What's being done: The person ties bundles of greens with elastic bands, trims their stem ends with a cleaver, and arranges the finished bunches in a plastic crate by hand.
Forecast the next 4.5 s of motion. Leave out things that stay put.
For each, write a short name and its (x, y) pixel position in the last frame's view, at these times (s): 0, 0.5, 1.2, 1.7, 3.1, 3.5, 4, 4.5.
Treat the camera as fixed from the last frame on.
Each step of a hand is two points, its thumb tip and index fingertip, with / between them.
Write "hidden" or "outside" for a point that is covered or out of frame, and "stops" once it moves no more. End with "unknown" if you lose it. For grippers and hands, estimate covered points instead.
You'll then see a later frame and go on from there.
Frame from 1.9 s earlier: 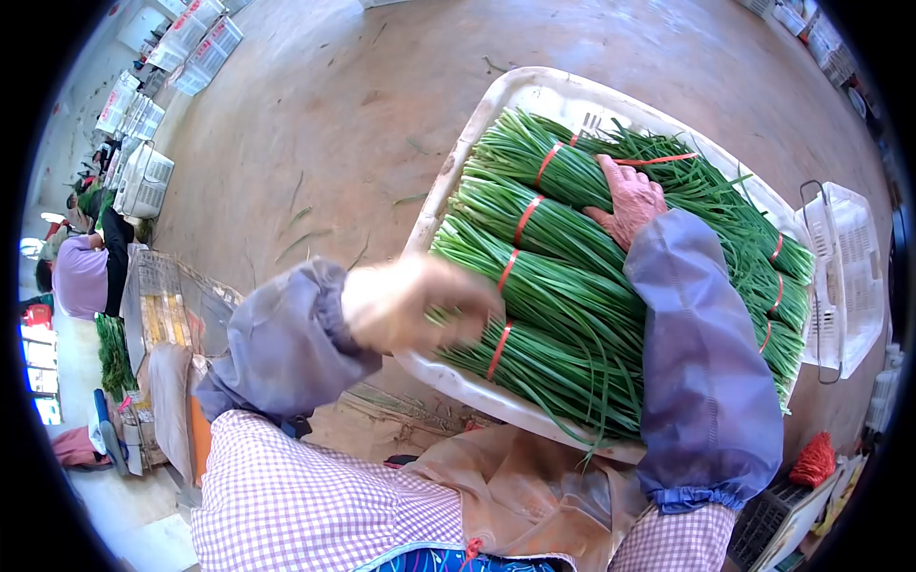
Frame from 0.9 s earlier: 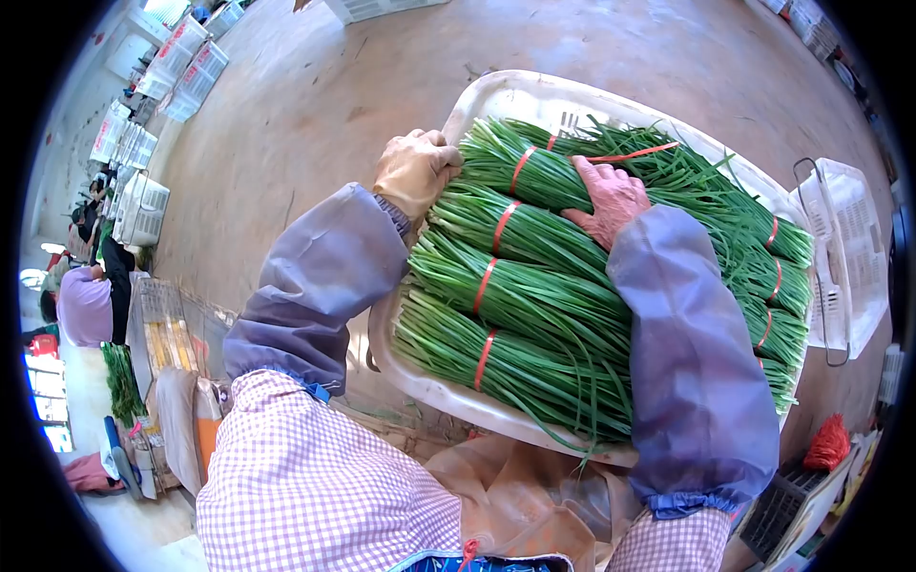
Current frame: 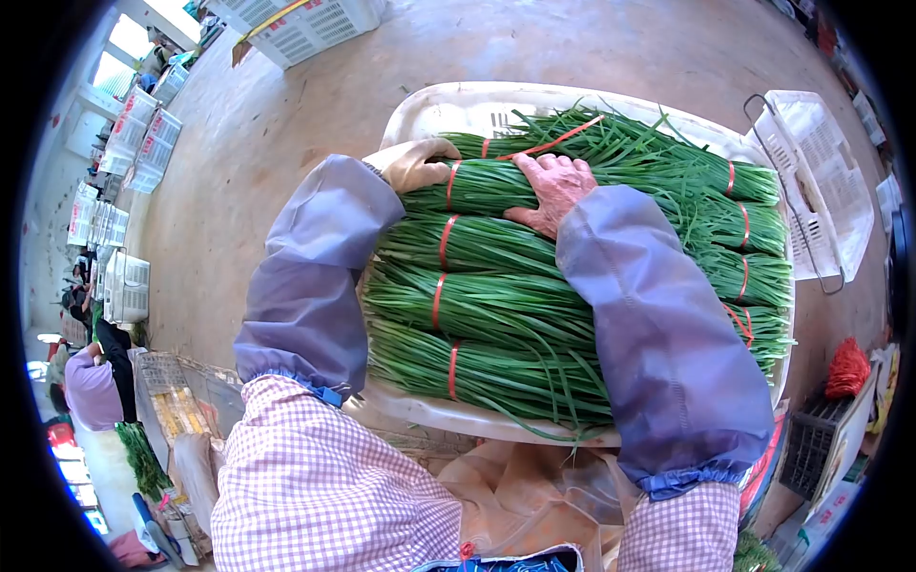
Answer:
bundle of green chives with red tie: (494, 186) (518, 186) (616, 228) (616, 228) hidden hidden hidden hidden
left hand: (452, 173)/(456, 160) (469, 175)/(460, 159) (605, 212)/(612, 172) (646, 175)/(623, 148) outside outside outside unknown
right hand: (509, 217)/(518, 160) (560, 210)/(578, 162) (730, 530)/(732, 523) (720, 516)/(723, 506) outside outside outside unknown

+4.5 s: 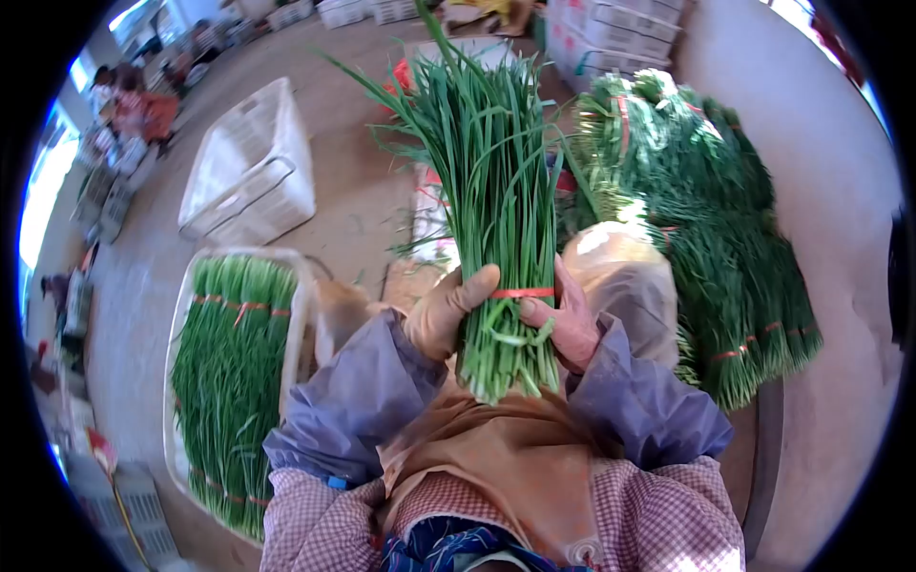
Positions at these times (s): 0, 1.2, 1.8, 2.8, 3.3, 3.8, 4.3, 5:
bundle of green chives with long-tailed red tie: (498, 214) (328, 286) (313, 300) (293, 307) (298, 315) (296, 315) (303, 307) (323, 324)
left hand: (488, 275)/(520, 265) (334, 337)/(356, 306) (345, 342)/(347, 306) (319, 340)/(339, 307) (305, 346)/(336, 311) (308, 354)/(337, 314) (333, 346)/(335, 316) (333, 373)/(336, 338)
right hand: (515, 300)/(522, 241) (441, 311)/(423, 303) (395, 378)/(397, 343) (388, 367)/(390, 354) (404, 386)/(408, 376) (392, 373)/(387, 347) (399, 374)/(402, 368) (376, 408)/(381, 386)

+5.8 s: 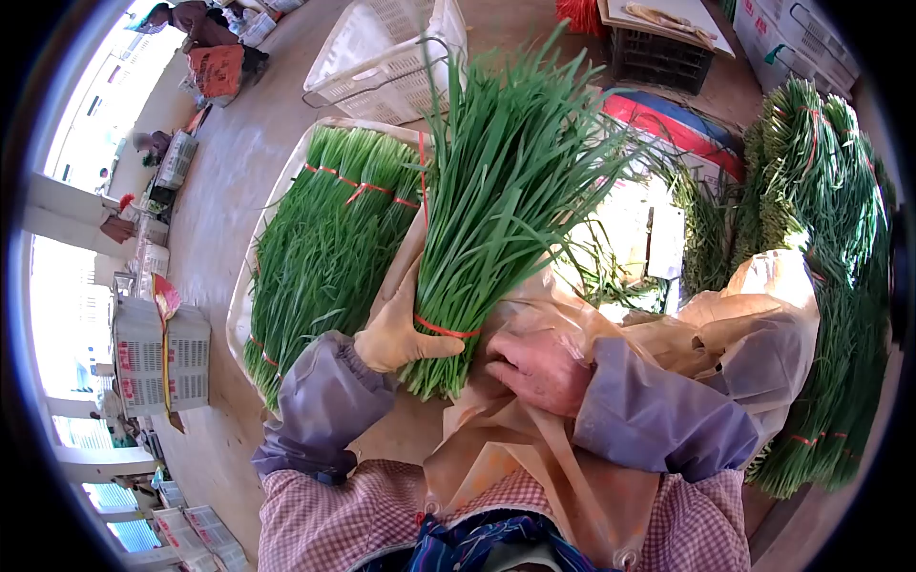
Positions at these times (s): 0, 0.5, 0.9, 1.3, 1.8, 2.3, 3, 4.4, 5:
bundle of green chives with long-tailed red tie: (487, 229) (502, 227) (512, 230) (525, 236) (518, 258) (534, 248) (556, 249) (524, 261) (524, 269)
left hand: (469, 350)/(440, 242) (484, 351)/(441, 250) (479, 349)/(439, 242) (474, 358)/(438, 253) (467, 341)/(461, 239) (543, 256)/(488, 180) (531, 279)/(509, 204) (507, 245)/(485, 191) (495, 242)/(481, 183)
right hand: (491, 371)/(496, 356) (547, 189)/(551, 191) (629, 153)/(629, 161) (672, 199)/(682, 183) (558, 300)/(542, 238) (602, 283)/(596, 222) (619, 164)/(619, 172) (542, 292)/(531, 234) (625, 270)/(628, 193)

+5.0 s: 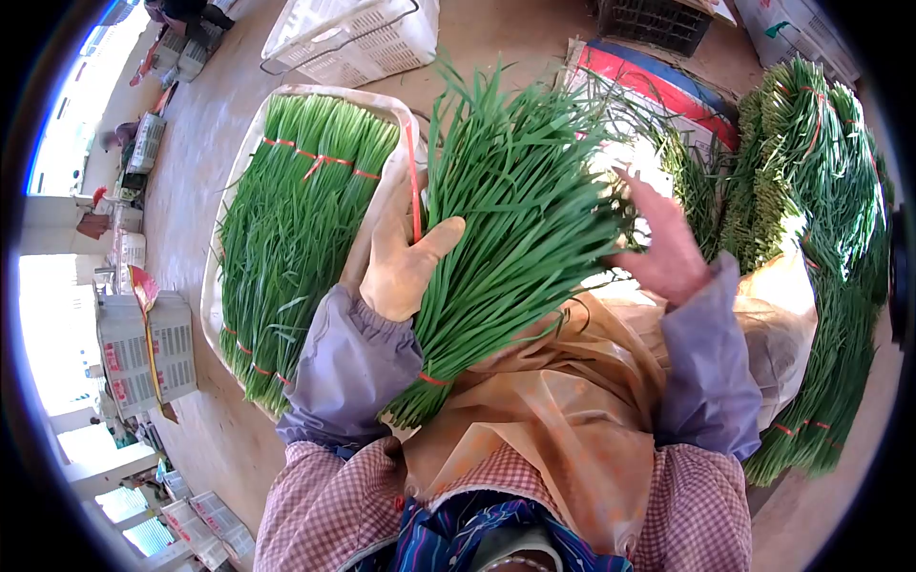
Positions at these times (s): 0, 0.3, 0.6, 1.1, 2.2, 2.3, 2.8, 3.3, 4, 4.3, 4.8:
bundle of green chives with long-tailed red tie: (494, 257) (493, 252) (490, 263) (499, 266) (536, 266) (534, 265) (528, 268) (520, 264) (484, 272) (475, 244) (545, 232)
left hand: (459, 228)/(441, 158) (472, 228)/(442, 163) (471, 228)/(447, 170) (485, 243)/(431, 167) (429, 304)/(465, 245) (430, 304)/(468, 244) (446, 302)/(490, 247) (445, 294)/(471, 228) (456, 405)/(458, 372) (468, 312)/(457, 221) (538, 270)/(545, 167)
right hand: (610, 255)/(617, 168) (553, 256)/(539, 241) (517, 272)/(517, 261) (521, 263)/(518, 240) (706, 200)/(704, 188) (747, 204)/(743, 189) (623, 287)/(617, 297) (510, 395)/(492, 380) (512, 309)/(508, 225) (504, 307)/(537, 227) (595, 244)/(624, 183)

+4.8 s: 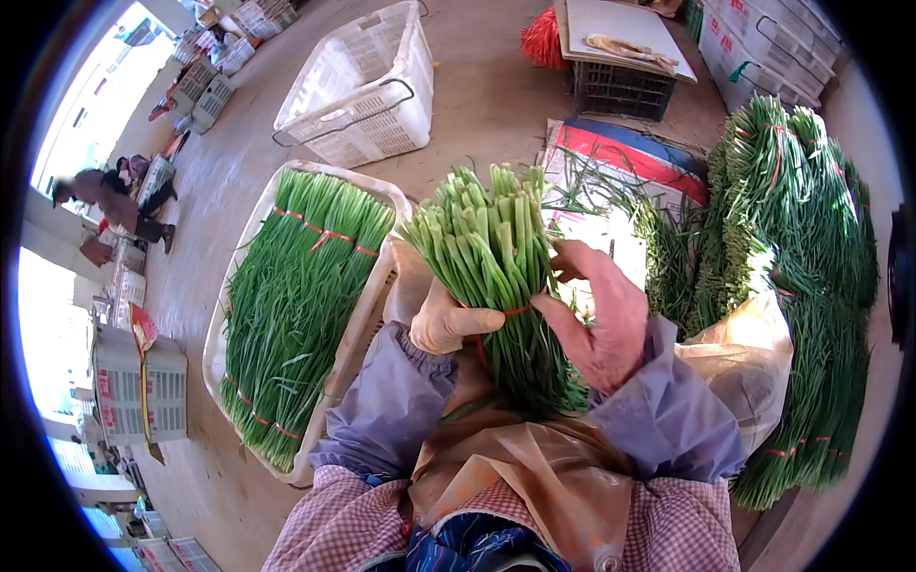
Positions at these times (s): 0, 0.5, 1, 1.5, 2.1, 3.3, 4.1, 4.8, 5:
bundle of green chives with long-tailed red tie: (504, 293) (527, 306) (562, 256) (545, 270) (566, 267) (511, 272) (512, 273) (508, 272) (504, 268)
steel cleaver: (630, 262) (630, 262) (630, 262) (630, 262) (626, 278) (590, 250) (587, 255) (578, 245) (591, 242)
left hand: (499, 322)/(508, 244) (507, 334)/(539, 249) (561, 265)/(580, 215) (557, 270)/(560, 250) (577, 278)/(574, 224) (569, 285)/(554, 250) (560, 278)/(555, 264) (560, 284)/(557, 271) (554, 291)/(570, 253)
right hand: (541, 299)/(557, 250) (718, 168)/(720, 152) (622, 239)/(596, 195) (587, 263)/(586, 256) (629, 318)/(644, 305) (606, 290)/(609, 292) (599, 294)/(604, 290) (583, 288)/(587, 277) (595, 276)/(602, 281)

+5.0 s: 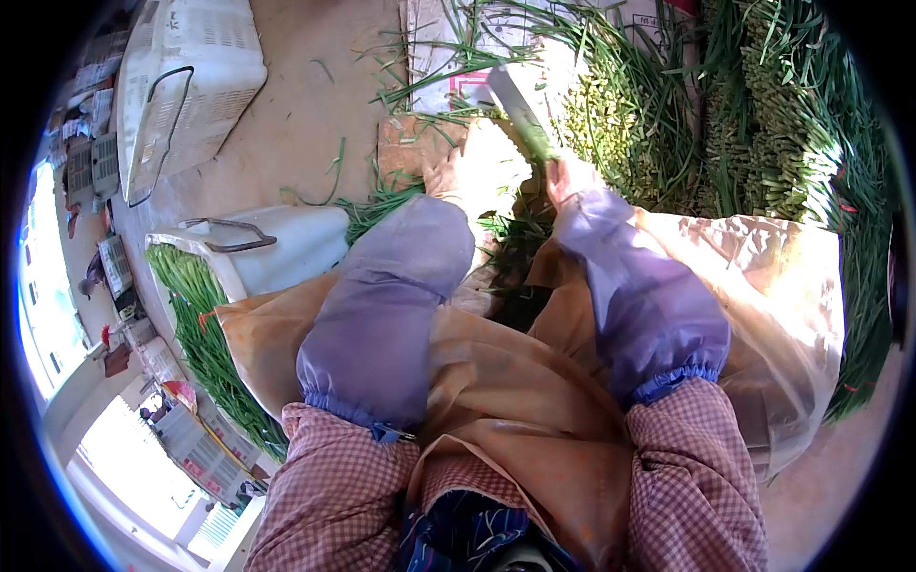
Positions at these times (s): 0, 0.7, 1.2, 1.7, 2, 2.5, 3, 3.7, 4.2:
bundle of green chives with long-tailed red tie: (408, 197) (453, 214) (427, 509) (297, 527) (291, 502) (293, 487) (318, 498) (319, 466) (321, 484)
steel cleaver: (521, 110) (609, 138) stops
left hand: (492, 193)/(494, 136) (478, 173)/(468, 132) outside/(346, 437) (287, 549)/(250, 475) (244, 500)/(213, 429) (251, 470)/(221, 436) (292, 470)/(255, 476) (287, 440)/(266, 426) (278, 454)/(263, 444)
right hand: (544, 161)/(557, 163) (461, 228)/(490, 134) (473, 519)/(411, 422) (333, 538)/(330, 542) (312, 518)/(305, 515) (316, 493)/(305, 491) (304, 491)/(294, 489) (293, 552)/(302, 547) (323, 519)/(244, 498)

